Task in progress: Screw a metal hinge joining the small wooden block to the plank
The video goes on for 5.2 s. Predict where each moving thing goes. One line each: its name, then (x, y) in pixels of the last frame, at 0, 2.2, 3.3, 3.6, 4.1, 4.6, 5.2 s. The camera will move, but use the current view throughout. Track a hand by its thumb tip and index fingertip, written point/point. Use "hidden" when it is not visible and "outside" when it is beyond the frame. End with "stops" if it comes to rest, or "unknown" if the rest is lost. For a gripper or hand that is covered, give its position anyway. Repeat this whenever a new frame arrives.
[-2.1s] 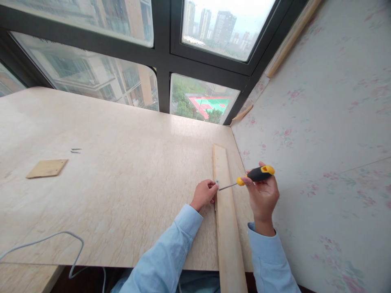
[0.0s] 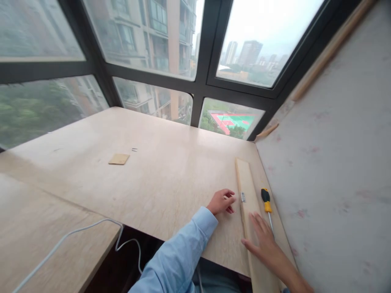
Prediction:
small wooden block: (119, 159) (132, 162) (219, 183) (220, 185) (221, 186) (222, 187) (226, 190)
left hand: (237, 198)/(235, 195) (136, 169)/(129, 160) (223, 190)/(217, 175) (222, 192)/(217, 175) (224, 194)/(219, 176) (225, 196)/(221, 177) (229, 195)/(224, 183)

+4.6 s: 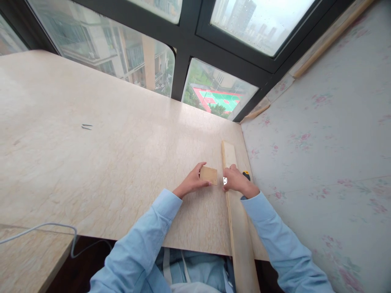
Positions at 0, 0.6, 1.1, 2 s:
small wooden block: (209, 175) (213, 178) (218, 179) (218, 181)
left hand: (212, 185)/(207, 164) (216, 184)/(210, 169) (222, 182)/(214, 168) (226, 182)/(218, 171)

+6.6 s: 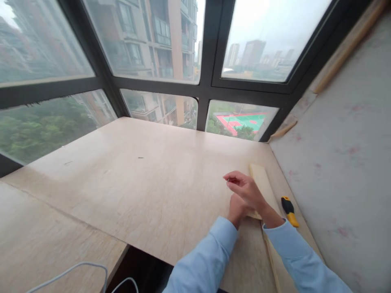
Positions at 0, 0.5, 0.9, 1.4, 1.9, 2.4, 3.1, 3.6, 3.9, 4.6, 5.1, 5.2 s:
yellow and black screwdriver: (289, 212) (289, 212) (289, 212) (289, 212) (289, 212) (289, 212) (290, 208) (313, 195) (332, 200) (312, 193) (298, 185) (295, 180)
small dark screw: (227, 179) (264, 197) (261, 199) (261, 202) stops
right hand: (228, 184)/(224, 180) (268, 199)/(264, 195) (265, 200)/(260, 196) (264, 201)/(258, 198) (265, 203)/(255, 199) (262, 202)/(259, 198) (288, 207)/(287, 209) (309, 199)/(305, 192) (317, 203)/(327, 191) (302, 197)/(301, 189) (281, 189)/(288, 173) (283, 185)/(284, 171)

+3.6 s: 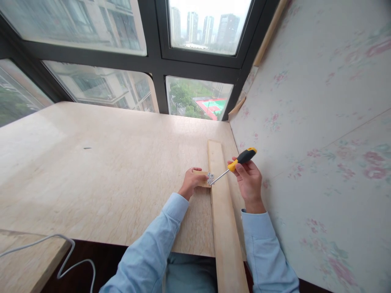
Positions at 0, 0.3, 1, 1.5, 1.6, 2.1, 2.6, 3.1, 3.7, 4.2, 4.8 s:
yellow and black screwdriver: (241, 160) (250, 161) (238, 158) (228, 153) (225, 148) (224, 148) (225, 147) (227, 150) (225, 152) (218, 146) (223, 149)
right hand: (238, 164)/(239, 158) (241, 165)/(250, 154) (231, 163)/(233, 156) (217, 158)/(225, 144) (217, 155)/(221, 142) (214, 157)/(219, 137) (222, 154)/(224, 132) (222, 160)/(232, 126) (218, 163)/(229, 128) (217, 161)/(229, 127) (211, 160)/(218, 134)

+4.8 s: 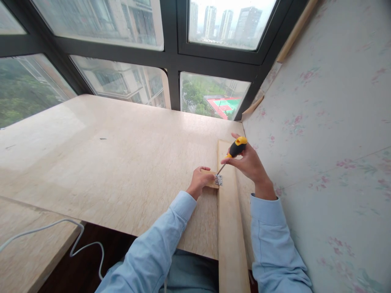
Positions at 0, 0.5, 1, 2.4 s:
yellow and black screwdriver: (235, 150) (236, 150) (238, 157) (242, 165)
right hand: (221, 160)/(231, 134) (229, 159)/(240, 128) (231, 165)/(241, 131) (237, 165)/(240, 163)

